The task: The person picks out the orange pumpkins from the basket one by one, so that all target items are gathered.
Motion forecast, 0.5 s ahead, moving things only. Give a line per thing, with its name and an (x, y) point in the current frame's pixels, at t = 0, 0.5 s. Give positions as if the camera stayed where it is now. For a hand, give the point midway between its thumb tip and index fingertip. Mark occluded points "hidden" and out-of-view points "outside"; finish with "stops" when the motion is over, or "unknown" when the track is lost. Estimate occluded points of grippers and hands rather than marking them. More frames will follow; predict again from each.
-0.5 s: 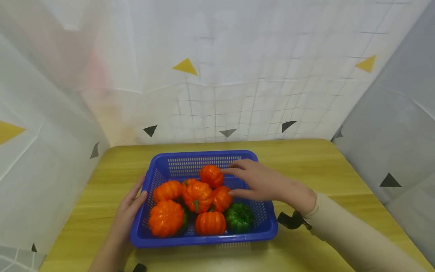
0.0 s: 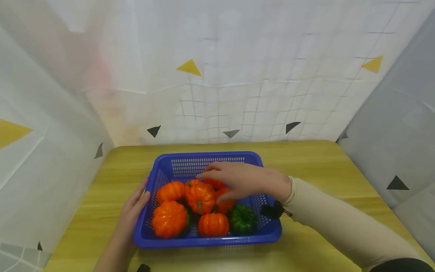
right hand: (211, 191) (205, 199)

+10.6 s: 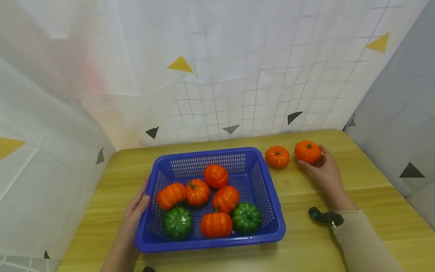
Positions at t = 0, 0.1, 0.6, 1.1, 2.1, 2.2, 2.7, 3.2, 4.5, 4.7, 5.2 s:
right hand: (317, 153) (315, 154) (312, 156) (314, 155) (288, 137) (279, 139) (242, 155) (224, 163) (218, 169) (217, 171) (215, 175)

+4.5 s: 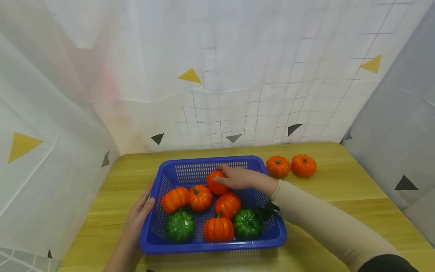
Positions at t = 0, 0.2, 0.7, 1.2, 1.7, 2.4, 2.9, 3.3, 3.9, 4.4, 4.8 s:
orange toy pumpkin: (218, 182) (218, 183) (218, 183) (219, 183) (223, 178) (246, 168) (272, 160) (297, 154) (327, 151) (332, 157) (329, 161)
right hand: (220, 175) (219, 176) (217, 180) (219, 174) (228, 171) (251, 165) (278, 160) (303, 154) (333, 150) (339, 157) (336, 160)

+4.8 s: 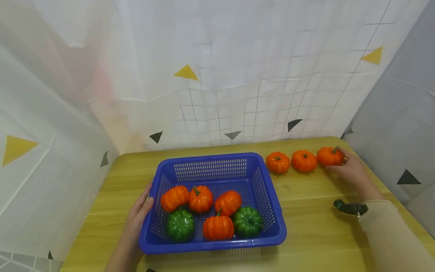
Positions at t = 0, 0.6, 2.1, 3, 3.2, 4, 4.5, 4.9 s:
orange toy pumpkin: (228, 202) (228, 202) (228, 202) (228, 202) (228, 202) (226, 204) (225, 200) (225, 192)
right hand: (337, 156) (345, 154) (273, 146) (224, 179) (224, 186) (227, 202) (226, 197) (226, 196)

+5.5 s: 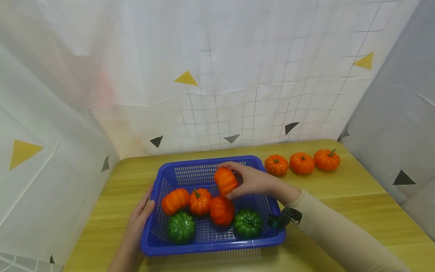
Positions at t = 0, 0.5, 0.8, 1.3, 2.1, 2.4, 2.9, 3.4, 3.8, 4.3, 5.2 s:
orange toy pumpkin: (226, 181) (241, 171) (254, 169) (278, 167) (299, 182) (297, 184) (293, 188) (290, 191) stops
right hand: (227, 182) (244, 170) (256, 169) (283, 166) (305, 181) (304, 184) (301, 188) (299, 191) (299, 193) (301, 191) (264, 162)

